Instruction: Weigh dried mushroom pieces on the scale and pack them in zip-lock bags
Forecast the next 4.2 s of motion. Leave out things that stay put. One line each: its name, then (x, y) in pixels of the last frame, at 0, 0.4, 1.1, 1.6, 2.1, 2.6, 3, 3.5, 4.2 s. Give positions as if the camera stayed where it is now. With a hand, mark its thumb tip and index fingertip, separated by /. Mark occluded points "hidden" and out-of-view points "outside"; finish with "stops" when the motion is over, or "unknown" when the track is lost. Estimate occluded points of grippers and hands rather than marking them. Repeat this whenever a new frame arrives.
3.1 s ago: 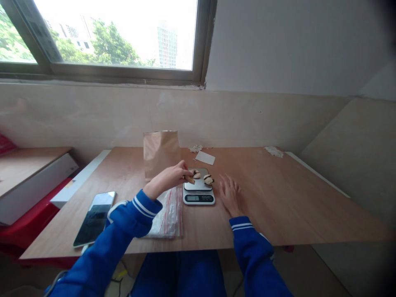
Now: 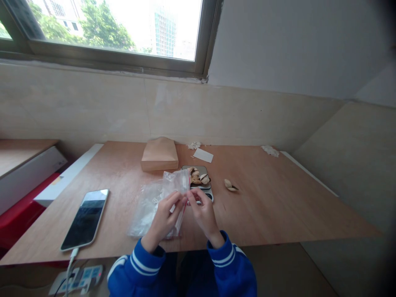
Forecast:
clear zip-lock bag: (177, 187) (183, 188) (171, 180) (169, 180) (170, 180) (163, 179) (163, 179) (166, 179) (166, 180)
pale dried mushroom slices: (205, 178) (205, 178) (205, 182) (189, 170) (174, 175) (162, 179) (163, 179) (165, 180) (165, 181)
small bunch of dried mushroom pieces: (194, 172) (194, 172) (194, 172) (194, 172) (194, 172) (194, 171) (194, 170) (198, 162) (172, 183)
left hand: (185, 200)/(183, 209) (165, 187)/(166, 198) (167, 180)/(166, 188) (167, 181)/(167, 189) (169, 189)/(169, 196) (155, 183)/(159, 188) (158, 184)/(161, 190) (161, 183)/(164, 189) (161, 185)/(162, 192)
right hand: (188, 192)/(186, 197) (201, 184)/(199, 191) (207, 189)/(200, 177) (186, 174)/(191, 164) (169, 179)/(167, 180) (182, 168)/(175, 167) (190, 170)/(193, 166) (194, 161)/(196, 157) (167, 185)/(166, 190)

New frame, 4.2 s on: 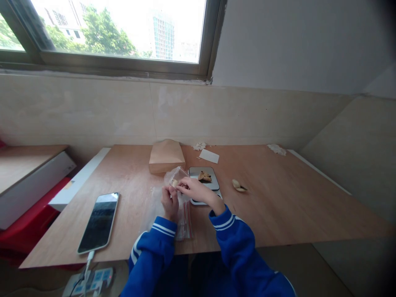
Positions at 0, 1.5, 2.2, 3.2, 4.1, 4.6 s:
clear zip-lock bag: (176, 182) (173, 183) (179, 186) (196, 195) (190, 197) (193, 200)
brown dried mushroom pieces: (205, 177) (176, 182) hidden hidden hidden hidden
left hand: (171, 188)/(172, 194) (164, 187)/(168, 193) (167, 183)/(172, 192) (181, 186)/(185, 187) (174, 185)/(174, 187) (175, 186)/(176, 188)
right hand: (177, 188)/(176, 192) (175, 174)/(171, 175) (180, 194)/(183, 175) (219, 181)/(202, 188) (211, 184)/(205, 184) (214, 189)/(210, 190)

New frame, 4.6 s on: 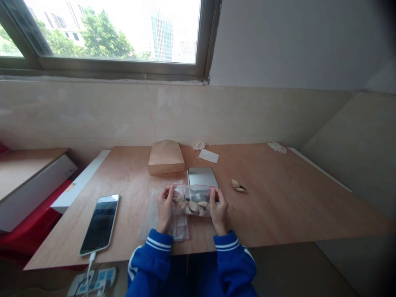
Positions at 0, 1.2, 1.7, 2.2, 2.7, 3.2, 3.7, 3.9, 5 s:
left hand: (173, 187)/(175, 189) (175, 187)/(176, 189) (174, 188)/(175, 190) (177, 189)/(177, 190) stops

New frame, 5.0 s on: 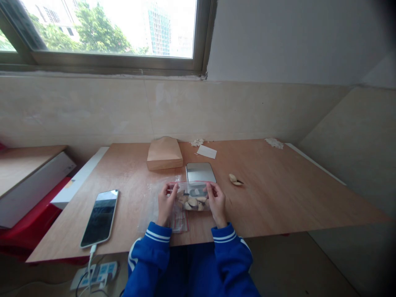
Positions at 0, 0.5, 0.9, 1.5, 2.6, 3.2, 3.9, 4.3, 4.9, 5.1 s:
left hand: (178, 185)/(178, 187) (179, 185)/(178, 188) (179, 186)/(179, 188) (181, 187)/(180, 187) (184, 188)/(183, 187) (186, 190)/(186, 189) (187, 191)/(188, 190) (188, 191)/(189, 192) (190, 193)/(191, 192) (191, 193)/(191, 193)
right hand: (208, 184)/(206, 185) (209, 184)/(206, 185) (208, 184)/(206, 186) (204, 186)/(203, 187) (202, 187)/(200, 186) (200, 190)/(199, 189) (198, 191)/(198, 192) (197, 192)/(196, 193) stops

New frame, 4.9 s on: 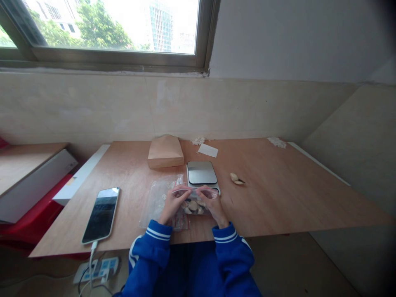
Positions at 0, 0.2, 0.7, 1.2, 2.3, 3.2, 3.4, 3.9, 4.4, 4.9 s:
clear zip-lock bag: (195, 200) (195, 201) (195, 203) (198, 204) (211, 195) (238, 154) (243, 156) stops
tan dried mushroom piece with dark edge: (237, 179) (237, 179) (237, 179) (237, 179) (237, 179) (237, 179) (237, 179) (237, 179) (236, 178) (230, 175)
left hand: (191, 191)/(192, 191) (192, 192)/(192, 192) (193, 191)/(192, 191) (196, 189)/(197, 190) (182, 175)/(204, 188) (150, 150)/(148, 153) (154, 152)/(152, 150) (155, 156)/(147, 152) (156, 160)/(149, 152) (160, 169)/(153, 159)
right hand: (196, 192)/(196, 193) (196, 192)/(196, 194) (194, 191)/(195, 193) (199, 188)/(199, 190) (231, 180)/(221, 192) (249, 151)/(250, 153) (239, 160)/(246, 153) (242, 167)/(240, 166) (239, 177)/(237, 173) (227, 176)/(226, 170)

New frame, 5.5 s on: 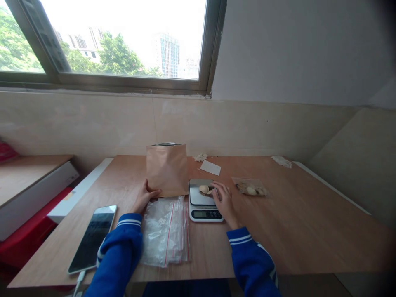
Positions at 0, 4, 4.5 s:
brown paper pouch: (167, 171) (166, 184) (166, 173)
dark and cream dried mushroom pieces: hidden (173, 178) (197, 167)
left hand: (162, 190)/(155, 178) (153, 196)/(156, 190) (153, 196)/(154, 184)
right hand: (214, 190)/(211, 184) (178, 171)/(173, 170) (205, 162)/(202, 159)

